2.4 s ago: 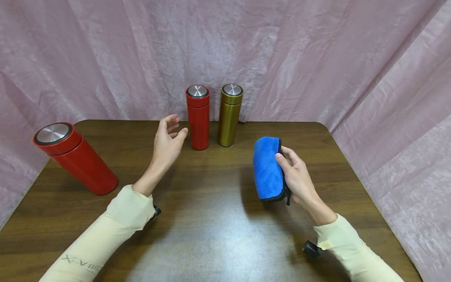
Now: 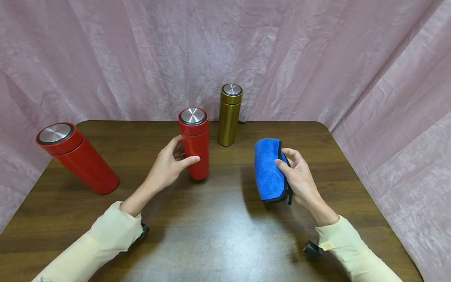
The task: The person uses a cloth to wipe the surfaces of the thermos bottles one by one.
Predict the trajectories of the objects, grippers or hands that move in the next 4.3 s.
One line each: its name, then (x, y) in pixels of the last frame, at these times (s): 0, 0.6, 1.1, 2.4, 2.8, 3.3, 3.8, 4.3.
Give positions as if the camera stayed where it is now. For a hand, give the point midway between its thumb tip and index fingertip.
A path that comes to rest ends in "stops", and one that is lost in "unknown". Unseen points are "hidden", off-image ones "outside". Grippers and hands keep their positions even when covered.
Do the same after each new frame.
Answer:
red thermos bottle: (196, 146) (201, 163) (202, 168) stops
blue cloth with black trim: (270, 170) (270, 172) (273, 175) (227, 149) (236, 148) (240, 160) (221, 154) (217, 140)
left hand: (193, 147) (198, 166) (199, 171) stops
right hand: (275, 155) (274, 157) (275, 158) (220, 128) (227, 127) (227, 139) (209, 132) (206, 123)

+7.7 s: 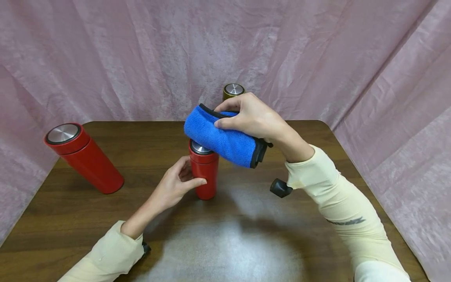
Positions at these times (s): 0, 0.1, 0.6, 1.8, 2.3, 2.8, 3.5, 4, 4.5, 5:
red thermos bottle: (204, 167) (205, 167) (205, 167) (204, 167) (205, 167) (204, 167) (204, 167) (205, 168) (203, 163) (202, 158)
blue cloth with black trim: (223, 138) (225, 136) (235, 123) (227, 179) (229, 188) (235, 159) (229, 169) (227, 188) (229, 185) (240, 157)
left hand: (201, 169) (201, 169) (201, 170) (201, 170) (201, 170) (201, 170) (201, 170) (201, 170) (200, 163) (198, 154)
right hand: (212, 121) (215, 119) (233, 105) (219, 163) (219, 168) (229, 139) (224, 156) (219, 171) (222, 167) (239, 140)

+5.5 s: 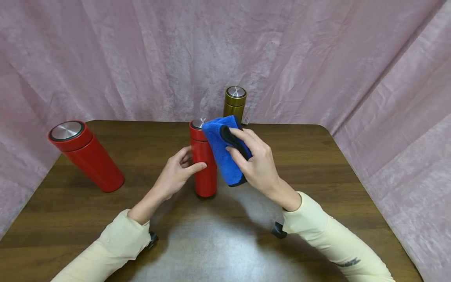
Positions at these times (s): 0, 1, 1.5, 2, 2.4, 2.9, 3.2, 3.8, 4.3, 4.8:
red thermos bottle: (204, 158) (201, 158) (204, 159) (204, 160) (203, 159) (198, 157) (197, 157) (192, 152) (177, 131) (184, 136)
blue cloth with black trim: (225, 151) (226, 206) (235, 188) (235, 152) (224, 154) (220, 182) (223, 195) (230, 205) (245, 184) (233, 181)
left hand: (200, 154) (198, 155) (200, 157) (199, 158) (199, 157) (195, 156) (194, 154) (190, 147) (173, 127) (176, 128)
right hand: (227, 139) (219, 194) (224, 171) (229, 132) (225, 140) (217, 169) (218, 184) (223, 189) (246, 170) (235, 174)

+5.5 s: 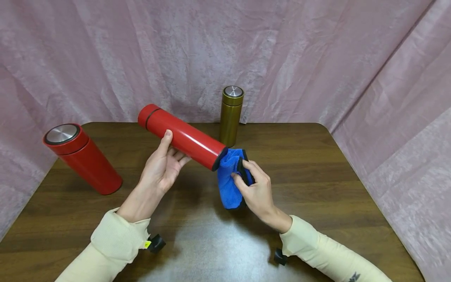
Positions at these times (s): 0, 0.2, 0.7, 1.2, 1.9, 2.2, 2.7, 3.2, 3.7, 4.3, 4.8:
red thermos bottle: (183, 138) (184, 138) (181, 139) (182, 142) (184, 143) (184, 142) (185, 143) (185, 144) (185, 145) (185, 147) (184, 151)
blue cloth with black trim: (231, 179) (229, 186) (222, 188) (228, 177) (234, 174) (231, 182) (226, 191) (224, 186) (229, 175) (236, 175) (235, 184)
left hand: (172, 129) (171, 129) (171, 132) (172, 135) (173, 134) (172, 134) (171, 135) (172, 137) (173, 137) (176, 139) (176, 144)
right hand: (232, 168) (228, 175) (224, 180) (230, 167) (235, 163) (232, 172) (226, 181) (226, 178) (232, 164) (236, 164) (235, 173)

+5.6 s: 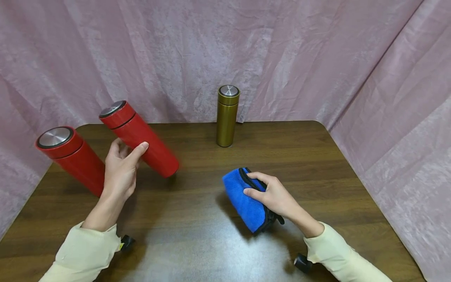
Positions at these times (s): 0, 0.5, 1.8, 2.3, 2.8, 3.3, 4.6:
red thermos bottle: (140, 139) (129, 140) stops
blue cloth with black trim: (248, 200) (256, 195) (274, 181) (275, 175) (279, 171) (275, 169) (271, 162)
left hand: (140, 138) (128, 138) (132, 142) (185, 134) (200, 131) (214, 127) (219, 118)
right hand: (243, 182) (251, 178) (271, 164) (275, 156) (283, 158) (276, 153) (273, 153)

